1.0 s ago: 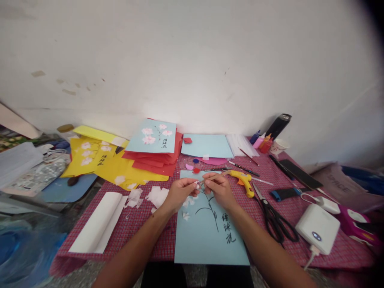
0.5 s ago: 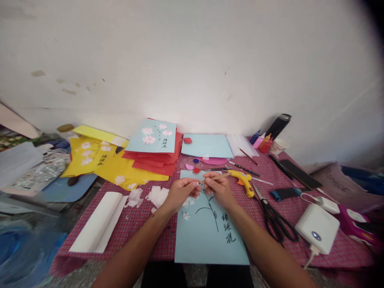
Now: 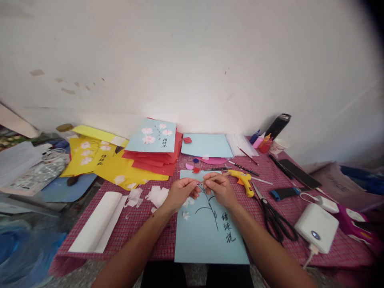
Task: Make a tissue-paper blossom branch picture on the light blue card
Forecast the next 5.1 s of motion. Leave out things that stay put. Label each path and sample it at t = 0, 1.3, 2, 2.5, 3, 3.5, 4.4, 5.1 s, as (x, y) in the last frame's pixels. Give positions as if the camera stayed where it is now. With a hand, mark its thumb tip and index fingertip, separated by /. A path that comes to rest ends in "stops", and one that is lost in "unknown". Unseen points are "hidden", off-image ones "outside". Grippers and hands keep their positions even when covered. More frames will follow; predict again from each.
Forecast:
thin wooden stick: (216, 176) (219, 175) (234, 169) (235, 168) (235, 165) (221, 169) (219, 176) (219, 174)
small pale tissue-paper petal: (200, 185) (201, 186) (183, 175) (185, 179) (180, 183) hidden hidden hidden
left hand: (197, 183)/(199, 185) (199, 186)/(203, 183) (182, 174)/(184, 170) (186, 180)/(188, 182) (191, 181)/(191, 167) (200, 209)/(200, 188) (177, 173)/(169, 159) (165, 167)/(161, 180)
right hand: (207, 181)/(205, 180) (206, 179)/(206, 185) (220, 167)/(221, 172) (221, 167)/(221, 172) (234, 164)/(228, 162) (223, 168)/(223, 164) (214, 173)/(219, 161) (215, 171)/(222, 159)

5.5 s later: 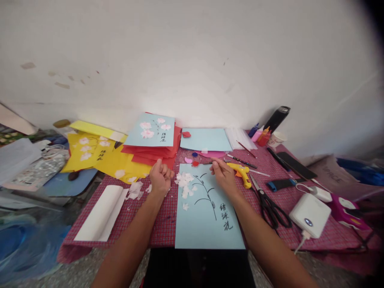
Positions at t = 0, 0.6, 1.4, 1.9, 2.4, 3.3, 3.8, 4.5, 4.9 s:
yellow hot glue gun: (241, 171) (241, 171) (241, 171) (241, 169) (268, 162) (243, 185) (231, 179) (219, 173) (220, 173)
thin wooden stick: (219, 166) (216, 161) (236, 180) (240, 196) stops
left hand: (162, 159)/(160, 172) (161, 158)/(161, 169) (167, 160)/(164, 170) (172, 161)/(167, 169) (178, 166)/(179, 168) (186, 173)/(187, 173) (184, 170)/(185, 171) stops
right hand: (216, 163)/(212, 158) (214, 165)/(212, 163) (237, 186)/(236, 189) (243, 179)/(245, 178) (259, 173)/(260, 170) (236, 192)/(234, 190) unknown

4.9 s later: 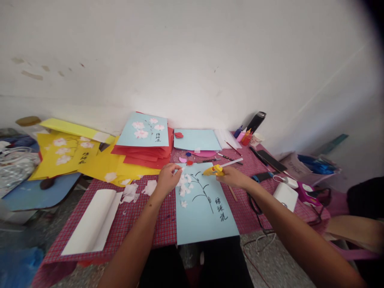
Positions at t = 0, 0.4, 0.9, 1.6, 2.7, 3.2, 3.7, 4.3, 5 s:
yellow hot glue gun: (215, 170) (214, 168) (214, 169) hidden (235, 161) (258, 161) (263, 168) (244, 165) (229, 167)
small pale tissue-paper petal: (179, 170) (180, 169) (180, 170) (180, 171) (181, 171) (203, 168) hidden hidden hidden
slim dark pen-like tool: (209, 161) (209, 161) (209, 161) (209, 161) (209, 161) (209, 161) (212, 159) (216, 169) (216, 172)
left hand: (181, 170)/(182, 171) (181, 170)/(182, 170) (181, 170)/(183, 171) (181, 171)/(183, 171) (182, 171)/(183, 172) (202, 167)/(203, 168) (213, 162)/(213, 165) (224, 180)/(224, 184) (229, 183)/(228, 188)

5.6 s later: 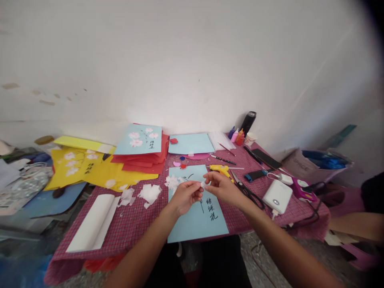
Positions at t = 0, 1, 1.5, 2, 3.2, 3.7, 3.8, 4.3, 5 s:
small pale tissue-paper petal: (203, 185) (194, 185) (195, 174) (192, 174) (187, 172) hidden hidden hidden hidden
left hand: (201, 184)/(202, 186) (192, 182)/(194, 185) (167, 166)/(169, 167) (166, 166)/(169, 167) (167, 166)/(169, 165) (168, 167)/(170, 165) (167, 167)/(170, 165) (177, 175)/(180, 172) (181, 177)/(183, 172)
right hand: (206, 186)/(204, 178) (197, 186)/(199, 188) (200, 174)/(197, 177) (195, 174)/(197, 177) (189, 173)/(188, 173) (184, 181)/(181, 180) (184, 181)/(182, 181) (183, 177)/(185, 178) (184, 182)/(185, 175)

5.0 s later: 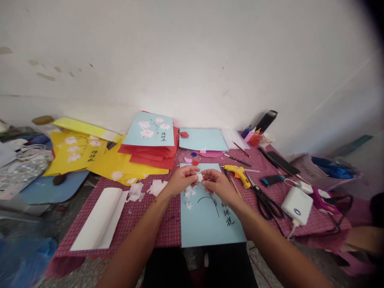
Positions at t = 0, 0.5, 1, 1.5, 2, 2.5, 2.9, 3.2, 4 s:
small pale tissue-paper petal: (200, 177) (200, 179) (202, 179) (200, 178) (202, 179) (204, 185) (203, 182) (203, 183) (205, 185)
left hand: (199, 177)/(200, 171) (202, 180)/(203, 174) (202, 182)/(204, 175) (202, 181)/(203, 175) (203, 182)/(206, 177) (205, 186)/(205, 187) (204, 183)/(202, 184) (205, 185)/(205, 184) (206, 188)/(207, 184)
right hand: (203, 183)/(202, 175) (201, 182)/(202, 180) (202, 182)/(206, 181) (203, 181)/(203, 184) (204, 181)/(204, 183) (207, 186)/(207, 185) stops

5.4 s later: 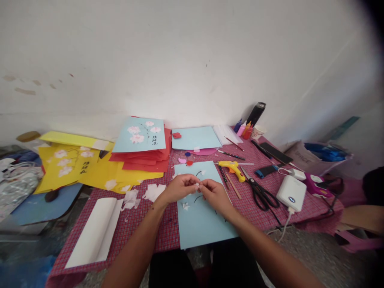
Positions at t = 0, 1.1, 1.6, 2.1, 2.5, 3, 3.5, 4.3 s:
right hand: (199, 186)/(199, 190) (200, 188)/(197, 186) (201, 187)/(199, 187) (200, 187)/(202, 185) (201, 186)/(200, 186) (201, 188)/(200, 190) (236, 172)/(236, 171) (236, 177)/(237, 175)

